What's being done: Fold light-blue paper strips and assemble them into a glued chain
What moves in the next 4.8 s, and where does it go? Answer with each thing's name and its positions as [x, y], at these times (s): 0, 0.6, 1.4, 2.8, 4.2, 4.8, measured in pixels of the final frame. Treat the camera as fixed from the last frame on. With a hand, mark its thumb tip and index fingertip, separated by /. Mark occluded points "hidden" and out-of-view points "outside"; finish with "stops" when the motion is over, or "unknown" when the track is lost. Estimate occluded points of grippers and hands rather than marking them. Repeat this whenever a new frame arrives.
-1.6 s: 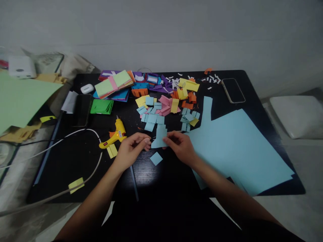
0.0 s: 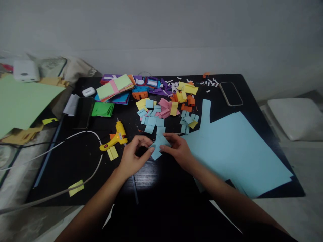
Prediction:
light-blue paper strip: [159, 143] [160, 143] [159, 144] [159, 150] [154, 149] [153, 149]
left hand: [152, 148]/[150, 142] [149, 145]/[149, 149] [152, 149]/[155, 144] [153, 151]/[160, 148] [153, 149]/[156, 147] [154, 148]/[157, 146]
right hand: [159, 148]/[160, 136] [159, 147]/[161, 138] [159, 146]/[162, 132] [159, 147]/[160, 146] [158, 148]/[159, 145] [156, 149]/[158, 144]

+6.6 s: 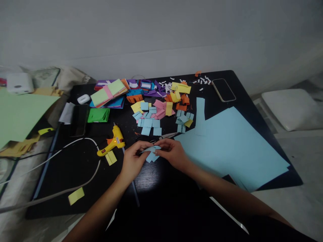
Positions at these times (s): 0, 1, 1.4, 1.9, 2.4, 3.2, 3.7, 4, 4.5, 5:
light-blue paper strip: [152, 149] [151, 149] [152, 149] [152, 149] [151, 149] [152, 147] [154, 146] [155, 143] [155, 139] [156, 140]
left hand: [149, 149]/[152, 146] [153, 149]/[151, 147] [154, 149]/[150, 145] [154, 149]/[150, 146] [153, 150]/[150, 146] [153, 149]/[151, 145] [153, 148]/[151, 143] [154, 146]/[153, 151] stops
right hand: [152, 153]/[154, 146] [152, 155]/[151, 144] [152, 155]/[152, 146] [154, 155]/[153, 146] [154, 154]/[154, 145] [154, 148]/[154, 144] [157, 146]/[160, 141] [158, 143]/[163, 138] [157, 146]/[154, 141] [156, 147]/[155, 146]

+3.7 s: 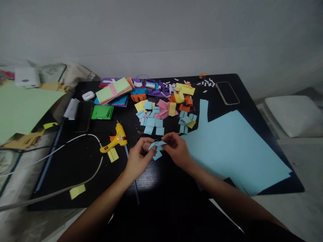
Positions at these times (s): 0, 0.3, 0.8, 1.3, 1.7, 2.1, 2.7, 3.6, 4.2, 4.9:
light-blue paper strip: [157, 145] [158, 142] [158, 138] [159, 140] [160, 142] [160, 142] [158, 143] [158, 145] stops
left hand: [156, 147]/[154, 142] [157, 145]/[156, 150] [155, 147]/[156, 152] [154, 148]/[157, 150] [154, 147]/[156, 152] [154, 147]/[155, 150] [154, 144]/[155, 148] [153, 147]/[154, 141] stops
right hand: [160, 145]/[163, 140] [160, 142]/[166, 137] [160, 145]/[157, 140] [159, 146]/[158, 145] [160, 147]/[157, 147] [160, 147]/[157, 148] [160, 149]/[154, 148] [158, 146]/[161, 136] [157, 147]/[158, 142] [157, 147]/[157, 142]

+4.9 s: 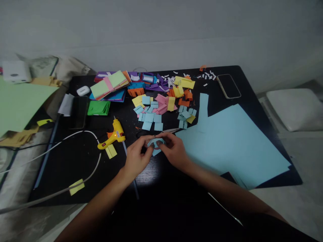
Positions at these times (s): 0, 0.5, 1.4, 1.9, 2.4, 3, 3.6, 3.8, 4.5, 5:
left hand: [151, 144]/[154, 138] [151, 145]/[153, 140] [152, 145]/[151, 143] [151, 144]/[151, 139] [152, 143]/[152, 137] [151, 143]/[153, 143] stops

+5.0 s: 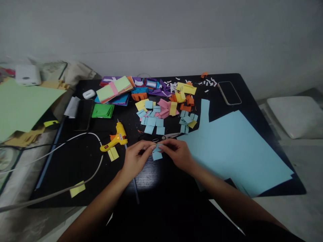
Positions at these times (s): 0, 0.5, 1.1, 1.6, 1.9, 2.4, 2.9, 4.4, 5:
light-blue paper strip: [157, 147] [158, 148] [156, 149] [157, 147] [157, 146] [157, 146] [155, 147] [159, 136] [159, 137]
left hand: [154, 146]/[155, 146] [155, 147]/[156, 148] [154, 146]/[154, 145] [154, 147]/[151, 143] [152, 147]/[154, 143] [155, 150]/[155, 150] [153, 147]/[153, 151] [124, 142]/[131, 151] [118, 143]/[132, 159]
right hand: [158, 146]/[156, 145] [159, 144]/[159, 146] [156, 149]/[156, 144] [158, 148]/[160, 144] [159, 147]/[161, 147] [158, 148]/[161, 145] [157, 148]/[158, 146] [160, 142]/[164, 134] [159, 143]/[163, 135]

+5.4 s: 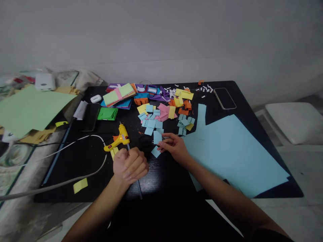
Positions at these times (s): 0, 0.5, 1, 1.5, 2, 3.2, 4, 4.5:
light-blue paper strip: [157, 138] [155, 140] [155, 143] [156, 143] [155, 143] [156, 145] [155, 138] [155, 138]
small light-blue paper square: [156, 152] [156, 152] [156, 152] [156, 152] [156, 152] [156, 152] [155, 145] [157, 143]
left hand: [128, 147]/[123, 169] [155, 145]/[150, 150] [154, 146]/[153, 142] [154, 147]/[152, 144] [154, 148]/[154, 144] [154, 147]/[153, 148] [155, 148]/[157, 144] [154, 145]/[149, 141]
right hand: [157, 143]/[160, 137] [155, 148]/[159, 143] [156, 147]/[159, 142] [156, 148]/[161, 144] [156, 148]/[161, 146] [157, 146]/[158, 145] [157, 148]/[157, 144] [157, 146]/[162, 139]

